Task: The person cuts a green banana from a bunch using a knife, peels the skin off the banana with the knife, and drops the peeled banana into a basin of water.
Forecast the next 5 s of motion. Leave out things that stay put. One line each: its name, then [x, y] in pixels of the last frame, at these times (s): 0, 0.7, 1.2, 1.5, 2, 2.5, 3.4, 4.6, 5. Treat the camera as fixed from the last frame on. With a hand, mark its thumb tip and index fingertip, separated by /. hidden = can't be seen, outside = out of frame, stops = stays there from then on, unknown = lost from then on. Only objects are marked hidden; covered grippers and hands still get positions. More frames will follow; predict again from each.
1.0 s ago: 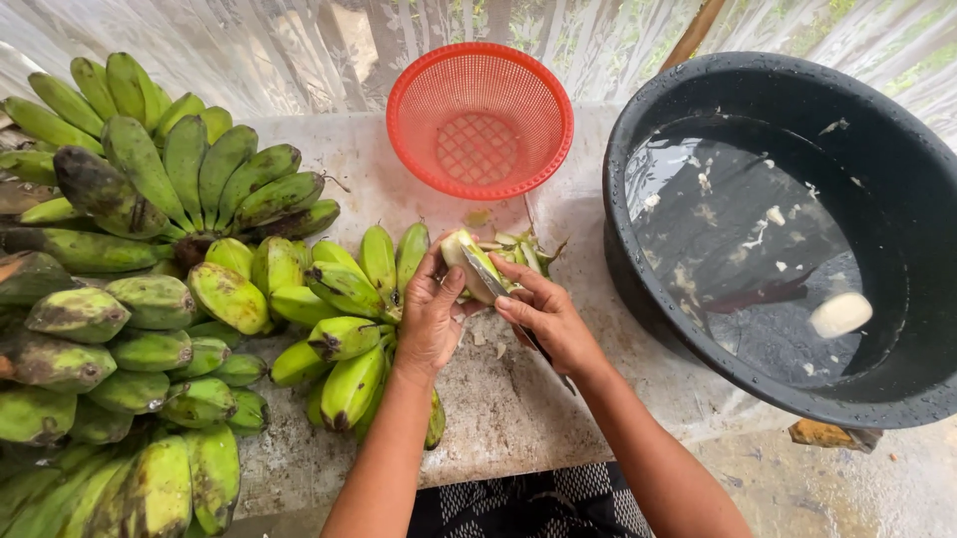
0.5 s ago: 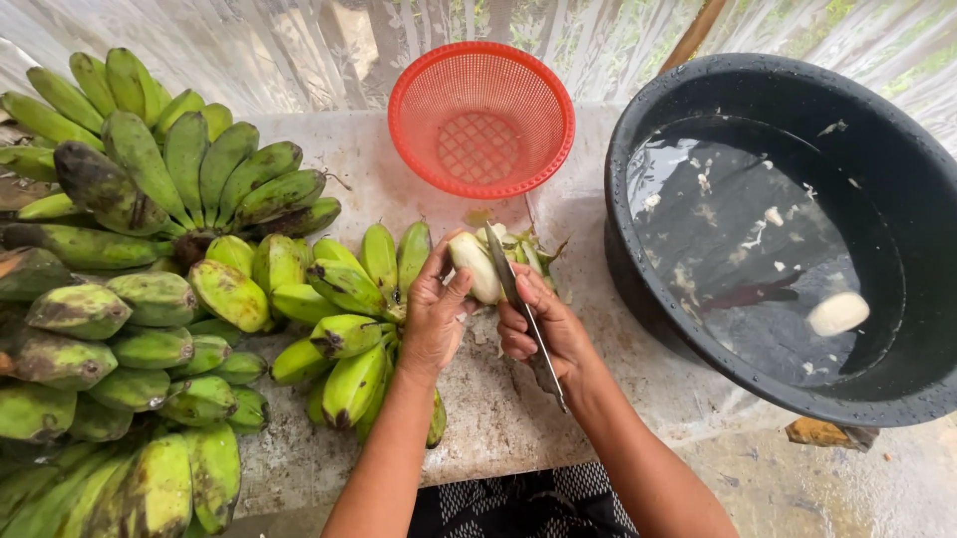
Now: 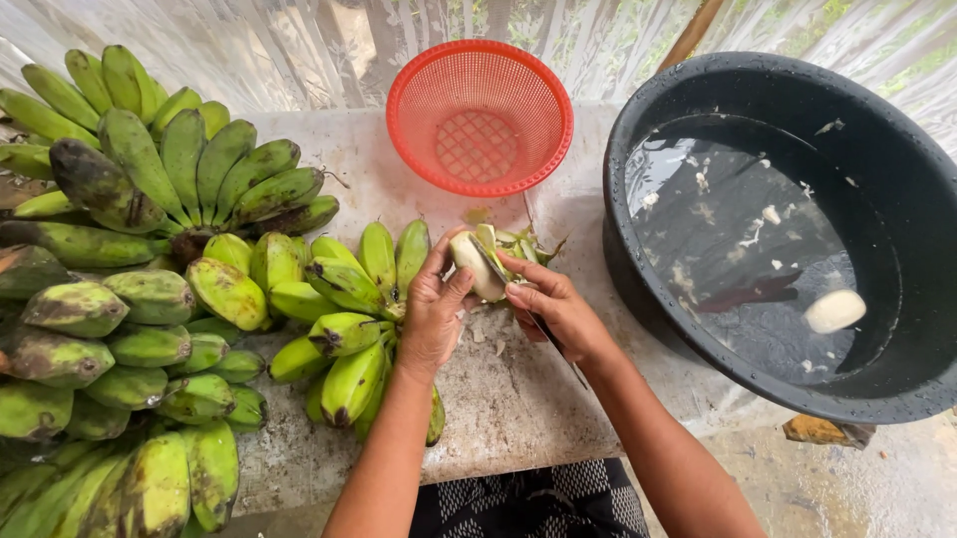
partly peeled green banana: [477, 266] [473, 262] [472, 267] [469, 265] [459, 263] [462, 261] [465, 257] [459, 255] [456, 258]
kitchen knife with dark handle: [528, 309] [529, 310] [523, 311] [515, 302] [556, 313] [524, 307] [523, 302] [520, 307] [515, 299]
left hand: [470, 270]/[465, 229] [457, 267]/[455, 229] [497, 279]/[475, 241] [495, 277]/[471, 237] [437, 256]/[449, 230] [448, 260]/[458, 246] [454, 265]/[457, 242] [439, 256]/[450, 240] [441, 258]/[446, 238]
right hand: [512, 288]/[496, 256] [538, 267]/[522, 310] [529, 271]/[510, 264] [520, 261]/[504, 263] [533, 266]/[520, 244] [499, 327]/[499, 261] [505, 315]/[505, 252] [503, 317]/[511, 267] [504, 297]/[499, 271]

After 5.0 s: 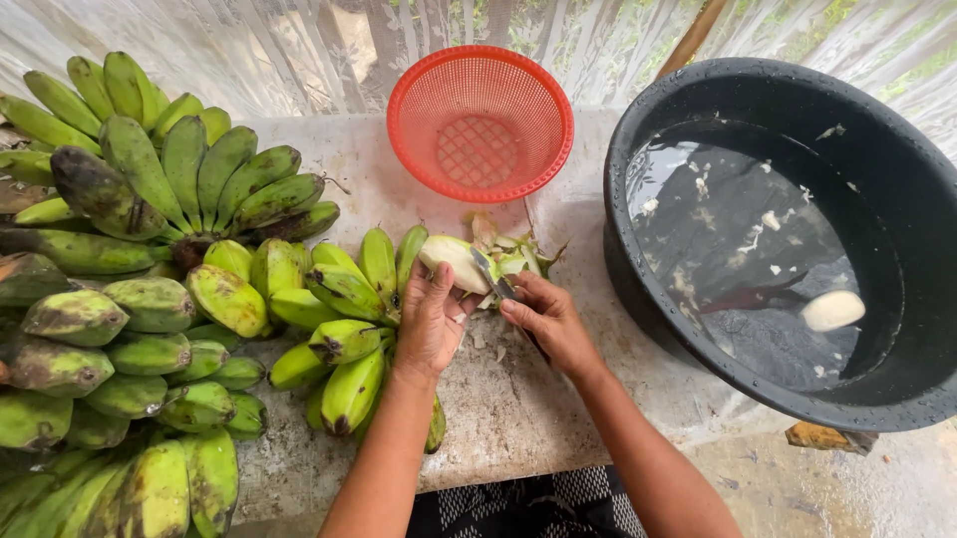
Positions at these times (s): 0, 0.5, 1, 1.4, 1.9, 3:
partly peeled green banana: [456, 265] [460, 264] [467, 266] [466, 266] [460, 257] [474, 274]
kitchen knife with dark handle: [514, 305] [517, 311] [514, 310] [529, 295] [521, 302] [529, 286]
left hand: [440, 265]/[446, 244] [455, 270]/[453, 239] [463, 274]/[462, 247] [461, 276]/[453, 247] [465, 269]/[453, 238] [477, 279]/[468, 239]
right hand: [503, 304]/[499, 277] [503, 315]/[501, 273] [498, 304]/[495, 264] [535, 256]/[501, 270] [497, 303]/[524, 229] [521, 258]/[500, 256]

